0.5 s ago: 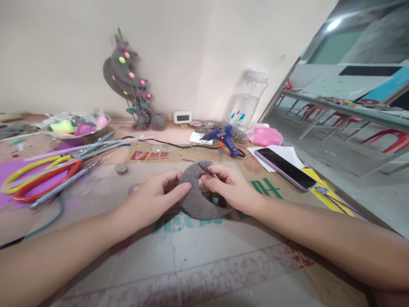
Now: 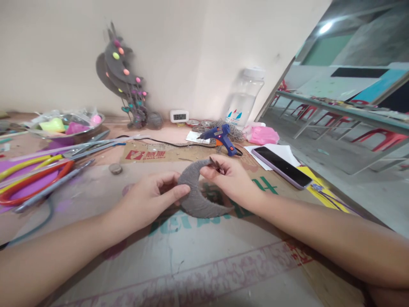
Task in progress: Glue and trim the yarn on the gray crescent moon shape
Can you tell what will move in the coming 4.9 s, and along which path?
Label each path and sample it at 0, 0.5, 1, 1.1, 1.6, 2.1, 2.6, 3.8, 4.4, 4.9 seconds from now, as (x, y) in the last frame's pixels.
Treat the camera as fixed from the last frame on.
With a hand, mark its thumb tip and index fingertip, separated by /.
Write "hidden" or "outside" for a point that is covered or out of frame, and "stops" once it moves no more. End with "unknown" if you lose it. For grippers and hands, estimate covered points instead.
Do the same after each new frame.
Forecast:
small metal thread snips: (217, 165) (211, 161) (200, 168) (207, 165) (207, 177) (206, 180) (206, 180) (205, 181) (209, 187) (209, 180)
left hand: (191, 186)/(188, 195) (190, 190)/(191, 168) (188, 188)/(189, 167) (188, 187)/(189, 167) (187, 185)/(189, 165) (187, 186)/(188, 168) (188, 186)/(189, 170) (187, 188)/(189, 170) (187, 183)/(187, 157) (190, 190)/(185, 200)
right hand: (198, 169)/(205, 174) (196, 167)/(209, 178) (201, 169)/(199, 170) (206, 169)/(202, 166) (211, 182)/(202, 172) (208, 184)/(200, 175) (208, 185)/(200, 175) (208, 185)/(201, 178) (202, 188)/(199, 186) (194, 184)/(219, 191)

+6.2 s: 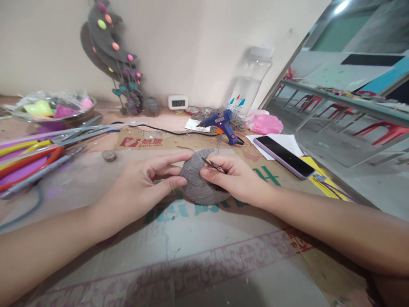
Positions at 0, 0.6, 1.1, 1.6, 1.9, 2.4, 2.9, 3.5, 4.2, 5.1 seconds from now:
gray yarn-wrapped crescent moon: (195, 180) (192, 184) (193, 189) (196, 187) (195, 187) (197, 189) (196, 186) (192, 178) (188, 171) (188, 172)
small metal thread snips: (213, 166) (216, 169) (212, 163) (212, 159) (209, 159) (211, 158) (211, 157) (210, 155) (206, 168) (204, 170)
left hand: (188, 178)/(192, 156) (187, 178)/(184, 192) (188, 178)/(183, 197) (190, 186)/(188, 196) (190, 186)/(188, 196) (191, 186)/(192, 186) (192, 186)/(196, 161) (187, 177)/(188, 154) (184, 175)/(186, 150) (185, 177)/(187, 154)
right hand: (198, 170)/(218, 180) (198, 172)/(205, 180) (196, 168)/(203, 176) (198, 166)/(209, 175) (198, 165)/(210, 177) (199, 163)/(212, 174) (200, 162)/(209, 175) (211, 161)/(203, 151) (209, 172)/(206, 164) (207, 172)/(204, 166)

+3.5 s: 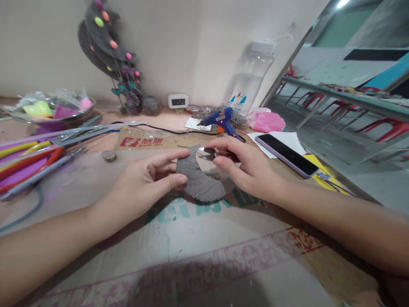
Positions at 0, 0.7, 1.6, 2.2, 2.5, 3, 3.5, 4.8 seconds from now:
gray yarn-wrapped crescent moon: (193, 177) (189, 171) (189, 171) (188, 171) (189, 173) (191, 175) (191, 177) (191, 171)
small metal thread snips: (212, 154) (207, 167) (205, 169) (203, 172) (201, 171) (199, 174) (198, 173) (216, 177)
left hand: (188, 176)/(189, 153) (185, 175)/(187, 150) (186, 176)/(187, 154) (187, 177)/(186, 154) (188, 179)/(187, 156) (189, 180)/(189, 164) (189, 181)/(191, 166) (184, 167)/(179, 189)
right hand: (212, 160)/(204, 150) (210, 171)/(207, 163) (208, 171)/(205, 165) (207, 174)/(203, 166) (205, 173)/(202, 166) (204, 177)/(201, 169) (203, 175)/(199, 170) (208, 175)/(201, 176)

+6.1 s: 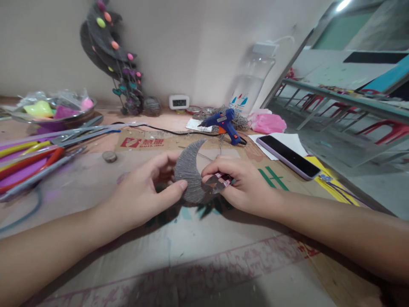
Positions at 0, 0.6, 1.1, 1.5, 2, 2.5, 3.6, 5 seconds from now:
gray yarn-wrapped crescent moon: (190, 175) (196, 182) (197, 183) (194, 175) (187, 173) stops
small metal thread snips: (217, 183) (214, 164) (217, 162) (215, 160) (204, 175) (203, 175) (201, 173) (199, 173)
left hand: (187, 180)/(191, 161) (195, 189)/(193, 170) (195, 190)/(197, 164) (191, 185)/(194, 162) (190, 181)/(192, 163) (190, 178)/(193, 161) (187, 177)/(191, 160) (187, 182)/(192, 158)
right hand: (214, 180)/(205, 182) (196, 171)/(210, 182) (198, 171)/(206, 179) (203, 169)/(207, 166) (211, 179)/(203, 171) (208, 176)/(203, 172) stops

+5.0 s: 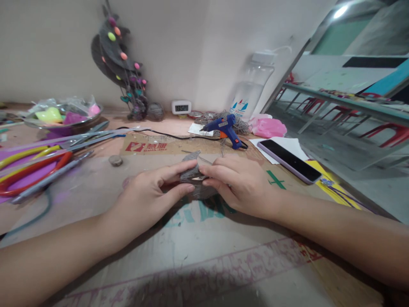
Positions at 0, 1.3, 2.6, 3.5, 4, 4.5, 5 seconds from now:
small metal thread snips: (202, 177) (202, 177) (202, 177) (202, 178) (205, 172) (213, 184) (213, 184)
left hand: (190, 186)/(194, 163) (189, 186)/(195, 162) (190, 186)/(195, 162) (193, 187)/(196, 162) (191, 185)/(195, 160) (191, 176)/(188, 150) (186, 165)/(187, 185)
right hand: (208, 178)/(204, 176) (209, 177)/(204, 175) (208, 178)/(203, 174) (207, 179)/(203, 175) (208, 178)/(205, 165) (213, 180)/(204, 180) (215, 180)/(205, 180)

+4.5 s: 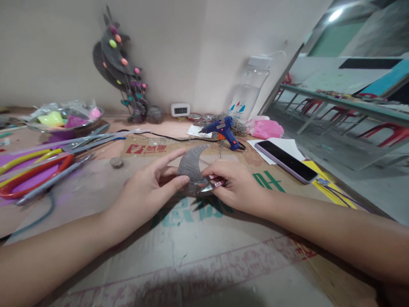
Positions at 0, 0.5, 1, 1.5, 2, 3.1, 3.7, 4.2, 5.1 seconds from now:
gray yarn-wrapped crescent moon: (191, 171) (190, 172) (191, 173) (191, 175) (199, 187) (192, 177) (192, 170) (193, 170) (194, 174)
small metal thread snips: (211, 184) (211, 185) (212, 185) (213, 188) (216, 164) (207, 172) (207, 177) (208, 178) (204, 177)
left hand: (189, 177)/(187, 152) (185, 167)/(186, 186) (187, 170)/(181, 188) (186, 173)/(178, 190) (191, 188)/(189, 195) (191, 184)/(193, 166) (192, 185)/(189, 150) (192, 183)/(192, 156) (193, 184)/(189, 189)
right hand: (211, 181)/(202, 181) (213, 181)/(203, 181) (214, 180)/(203, 181) (212, 182)/(204, 184) (201, 173)/(210, 182) (213, 177)/(206, 166) (211, 181)/(203, 174) (211, 184)/(203, 174) (211, 179)/(205, 173)

